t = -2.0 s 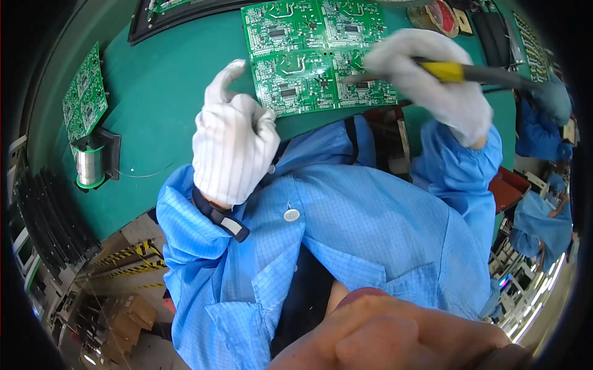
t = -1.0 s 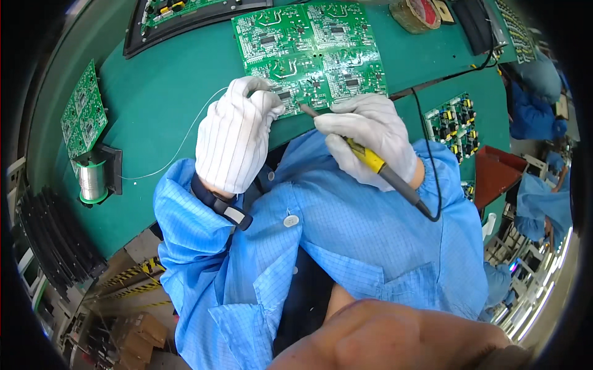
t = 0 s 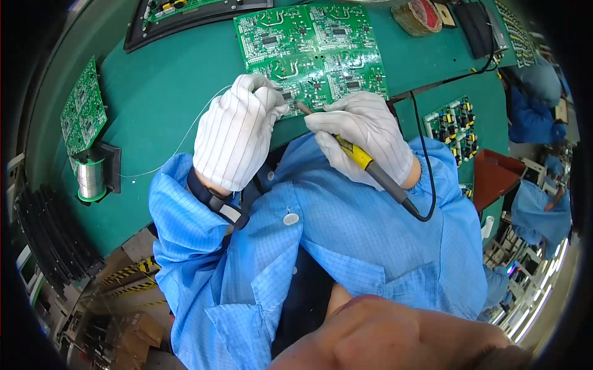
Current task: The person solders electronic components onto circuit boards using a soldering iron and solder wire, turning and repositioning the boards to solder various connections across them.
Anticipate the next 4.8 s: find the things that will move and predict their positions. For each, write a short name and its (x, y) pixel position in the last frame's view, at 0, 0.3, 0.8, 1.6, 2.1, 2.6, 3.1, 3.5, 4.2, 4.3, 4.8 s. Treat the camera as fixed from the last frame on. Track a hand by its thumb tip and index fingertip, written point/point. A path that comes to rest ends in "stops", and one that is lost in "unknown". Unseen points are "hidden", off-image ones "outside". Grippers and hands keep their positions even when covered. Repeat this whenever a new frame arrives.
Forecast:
yellow and gray soldering iron: (359, 156) (358, 156) (459, 104) (477, 82) (362, 47) (356, 42) (363, 42) (369, 56) (382, 93) (382, 94) (452, 68)
thin silver solder wire: (192, 128) (192, 127) (173, 152) (191, 130) (188, 123) (189, 120) (190, 114) (191, 113) (192, 112) (191, 112) (140, 164)
left hand: (272, 112)/(275, 103) (274, 111)/(275, 102) (265, 107)/(264, 99) (275, 102)/(266, 99) (278, 97)/(260, 98) (279, 98)/(264, 91) (282, 95)/(266, 95) (283, 96)/(267, 93) (284, 95)/(267, 92) (282, 94)/(266, 89) (273, 93)/(266, 90)
right hand: (329, 141)/(316, 122) (329, 142)/(313, 124) (426, 72)/(432, 53) (443, 56)/(428, 44) (319, 62)/(319, 64) (321, 62)/(310, 62) (325, 60)/(317, 61) (327, 66)/(326, 65) (337, 87)/(335, 84) (339, 87)/(337, 84) (447, 52)/(443, 39)

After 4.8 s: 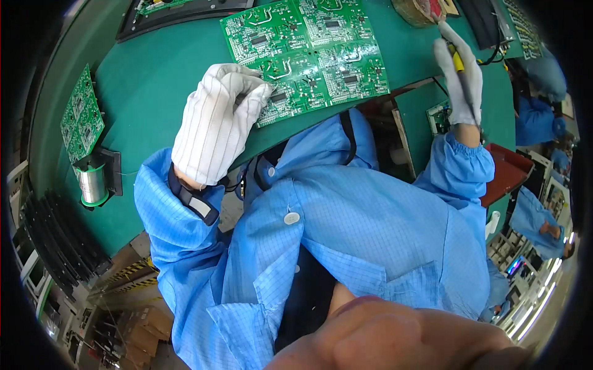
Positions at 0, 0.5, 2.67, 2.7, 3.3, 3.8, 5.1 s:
yellow and gray soldering iron: (457, 60) (370, 116) (385, 57) (385, 56) (411, 82) (397, 79) (406, 89)
thin silver solder wire: (134, 172) (182, 122) (193, 123) stops
left hand: (264, 92)/(257, 89) (270, 88)/(257, 88) (293, 102)/(288, 96) (293, 102)/(287, 96) (296, 95)/(285, 96) (293, 94)/(285, 93) (300, 92)/(291, 91)
right hand: (451, 43)/(447, 29) (323, 109)/(322, 99) (339, 70)/(339, 71) (338, 69)/(337, 70) (358, 83)/(352, 75) (345, 87)/(344, 76) (362, 90)/(354, 79)

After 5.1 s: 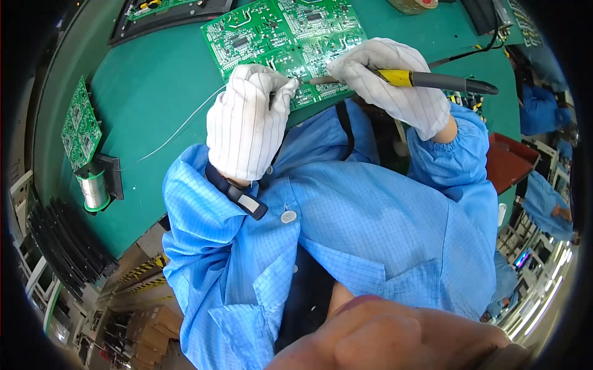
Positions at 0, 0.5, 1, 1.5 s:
yellow and gray soldering iron: (397, 78) (397, 65) (398, 67) (496, 61)
thin silver solder wire: (184, 123) (185, 121) (185, 122) (168, 168)
left hand: (288, 88)/(279, 87) (290, 86)/(280, 84) (289, 88)/(282, 86) (264, 100)/(248, 103)
right hand: (350, 81)/(340, 70) (348, 80)/(339, 68) (349, 81)/(338, 67) (461, 27)/(444, 12)

